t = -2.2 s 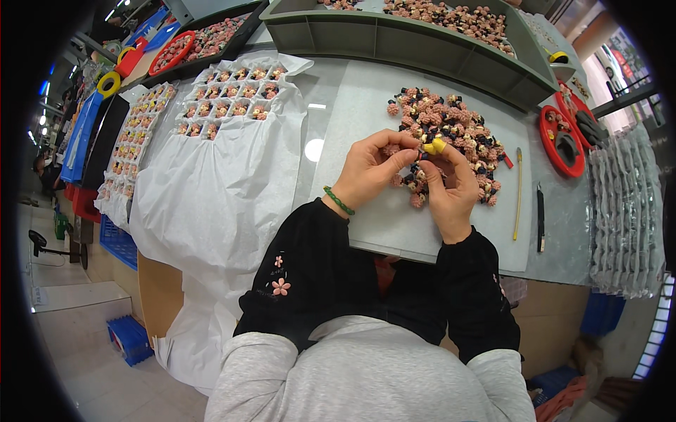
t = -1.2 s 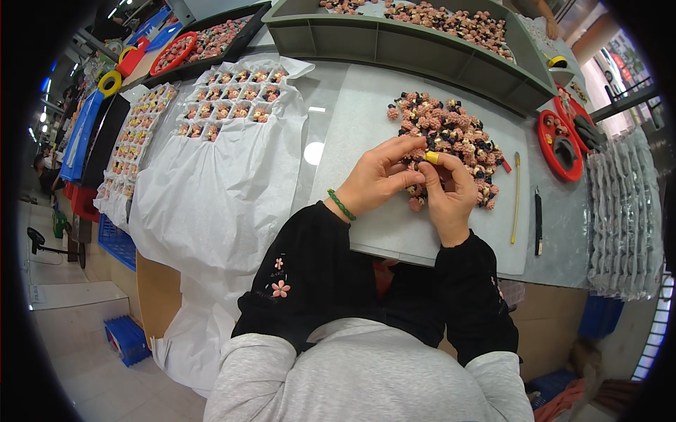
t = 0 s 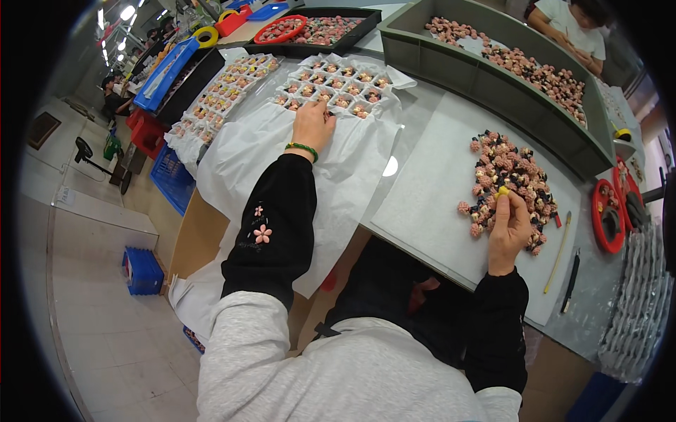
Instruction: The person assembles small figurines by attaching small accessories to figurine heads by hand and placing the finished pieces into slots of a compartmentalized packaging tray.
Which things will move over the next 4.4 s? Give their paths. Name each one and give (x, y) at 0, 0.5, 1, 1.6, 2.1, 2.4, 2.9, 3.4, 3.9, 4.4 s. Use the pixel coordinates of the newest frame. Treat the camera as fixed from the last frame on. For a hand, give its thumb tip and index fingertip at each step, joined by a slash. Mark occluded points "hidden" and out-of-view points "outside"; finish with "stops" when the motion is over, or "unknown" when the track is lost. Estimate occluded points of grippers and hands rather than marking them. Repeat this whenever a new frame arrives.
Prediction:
black craft knife: (571, 281) (571, 281) (571, 281) (571, 281) (571, 281) (571, 281) (571, 281) (576, 263) hidden hidden
pink and navy figurine: (370, 109) (344, 114) (328, 117) stops
pink and navy figurine: hidden hidden (468, 180) (488, 185) (486, 182) (486, 187) (487, 183) (478, 181) stops
left hand: (333, 118)/(325, 115) (357, 125)/(338, 103) (466, 191)/(469, 180) (479, 182)/(488, 171) (476, 179)/(485, 169) (478, 185)/(487, 178) (473, 176)/(482, 167) (476, 184)/(485, 170) stops
right hand: (504, 199)/(503, 191) (502, 195)/(505, 185) (498, 193)/(505, 184) (488, 197)/(500, 184) (484, 199)/(501, 183) (486, 199)/(499, 184) (500, 196)/(512, 184) (577, 263)/(590, 254) (538, 195)/(543, 179) (497, 195)/(504, 187)

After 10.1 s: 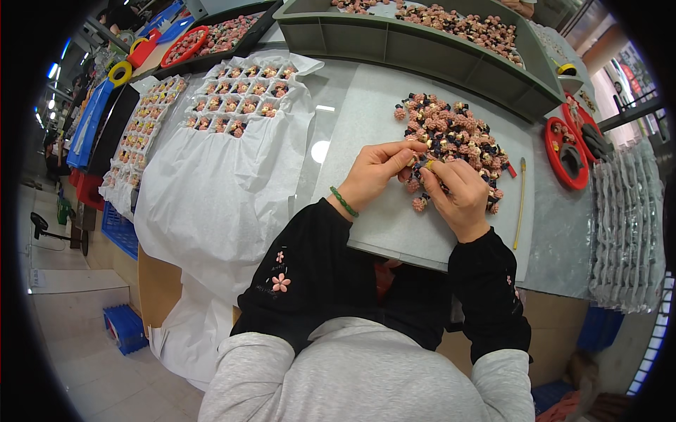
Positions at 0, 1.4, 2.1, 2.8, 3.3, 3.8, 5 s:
pink and navy figurine: (415, 159) (418, 158) (424, 166) (448, 208) hidden hidden hidden
pink and navy figurine: hidden hidden hidden (465, 188) (456, 203) (439, 215) hidden
left hand: (410, 151)/(424, 148) (403, 150)/(416, 142) (409, 154)/(423, 150) (447, 178)/(458, 185) (448, 202)/(458, 189) (437, 202)/(443, 184) (276, 132)/(262, 116)
right hand: (430, 171)/(434, 166) (432, 166)/(439, 159) (539, 194)/(547, 184) (475, 199)/(481, 183) (463, 217)/(476, 194) (448, 215)/(452, 204) (416, 228)/(418, 222)

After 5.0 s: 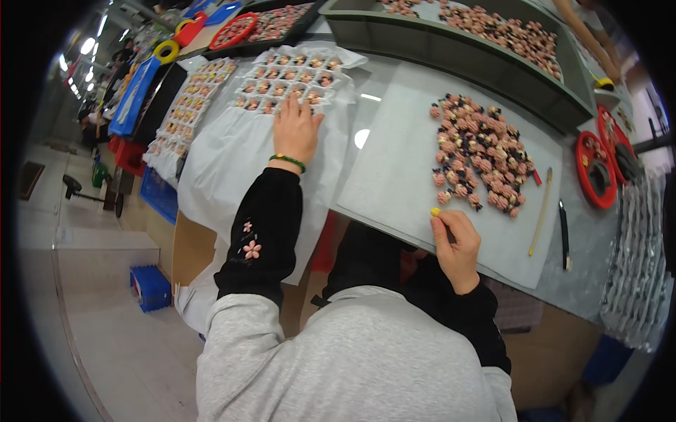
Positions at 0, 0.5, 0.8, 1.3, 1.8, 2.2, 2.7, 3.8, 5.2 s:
pink and navy figurine: (445, 196) (445, 196) (445, 196) (456, 195) (431, 182) (429, 193) (430, 194) (437, 193) hidden
pink and navy figurine: hidden hidden hidden hidden (474, 199) (472, 193) (452, 201) (453, 218) hidden
left hand: (319, 119)/(307, 102) (350, 127)/(340, 100) (432, 182)/(439, 173) (447, 195)/(458, 182) (422, 172)/(436, 167) (430, 173)/(442, 172) (447, 197)/(458, 186) (442, 200)/(451, 186) (237, 115)/(233, 111)
right hand: (437, 219)/(440, 215) (454, 200)/(458, 189) (466, 176)/(467, 157) (459, 207)/(480, 183) (478, 201)/(496, 187) (469, 199)/(480, 183) (457, 208)/(467, 190) (459, 218)/(468, 208) (462, 222)/(464, 219)

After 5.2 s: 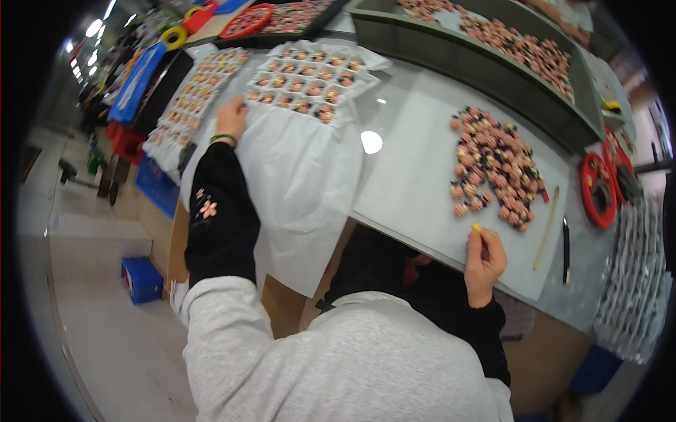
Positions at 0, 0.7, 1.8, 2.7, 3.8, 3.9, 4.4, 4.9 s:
wooden stick with yellow tip: (547, 229) (547, 229) (547, 229) (561, 213) (562, 182) (552, 185) (552, 230) (551, 216)
left hand: (246, 108)/(243, 103) (257, 101)/(238, 91) (471, 169)/(478, 159) (471, 174)/(480, 162) (473, 183)/(485, 175) (473, 183)/(485, 174) (470, 183)/(483, 175) (473, 179)/(483, 168)
right hand: (476, 235)/(477, 231) (481, 226)/(489, 213) (563, 234)/(573, 226) (578, 218)/(588, 200) (531, 171)/(518, 175) (526, 175)/(514, 178) (559, 210)/(562, 201) (565, 211)/(567, 190)

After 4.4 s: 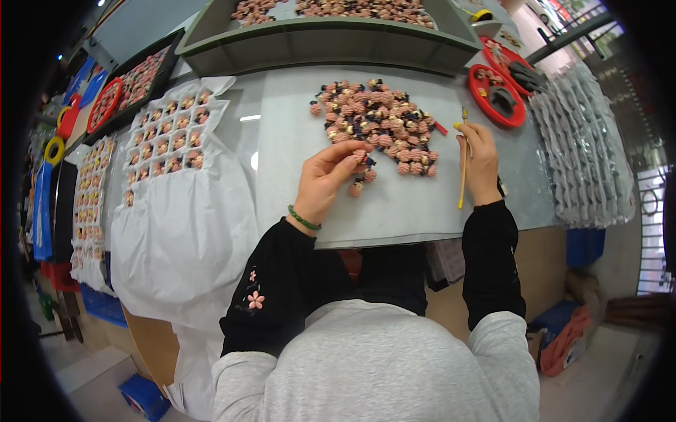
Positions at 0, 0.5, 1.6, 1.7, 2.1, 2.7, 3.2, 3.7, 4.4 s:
wooden stick with yellow tip: (464, 160) (456, 148) stops
pink and navy figurine: (362, 157) (365, 151) (325, 135) (324, 135) (331, 151) (339, 157) (338, 155) (337, 155) hidden
pink and navy figurine: hidden (360, 188) (358, 191) (357, 189) (374, 157) (366, 154) stops
left hand: (355, 159)/(366, 145) (357, 154)/(363, 138) (309, 133)/(323, 118) (308, 133)/(321, 118) (319, 137)/(333, 122) (351, 151)/(359, 144) (355, 156)/(357, 138) (357, 160)/(356, 138) (355, 159)/(361, 143)
right hand: (463, 137)/(462, 127) (472, 134)/(464, 114) (359, 194)/(350, 180) (359, 196)/(350, 183) (366, 169)/(373, 148) (368, 165)/(380, 138) (369, 164)/(380, 139) (370, 161)/(380, 140) (368, 165)/(375, 142)

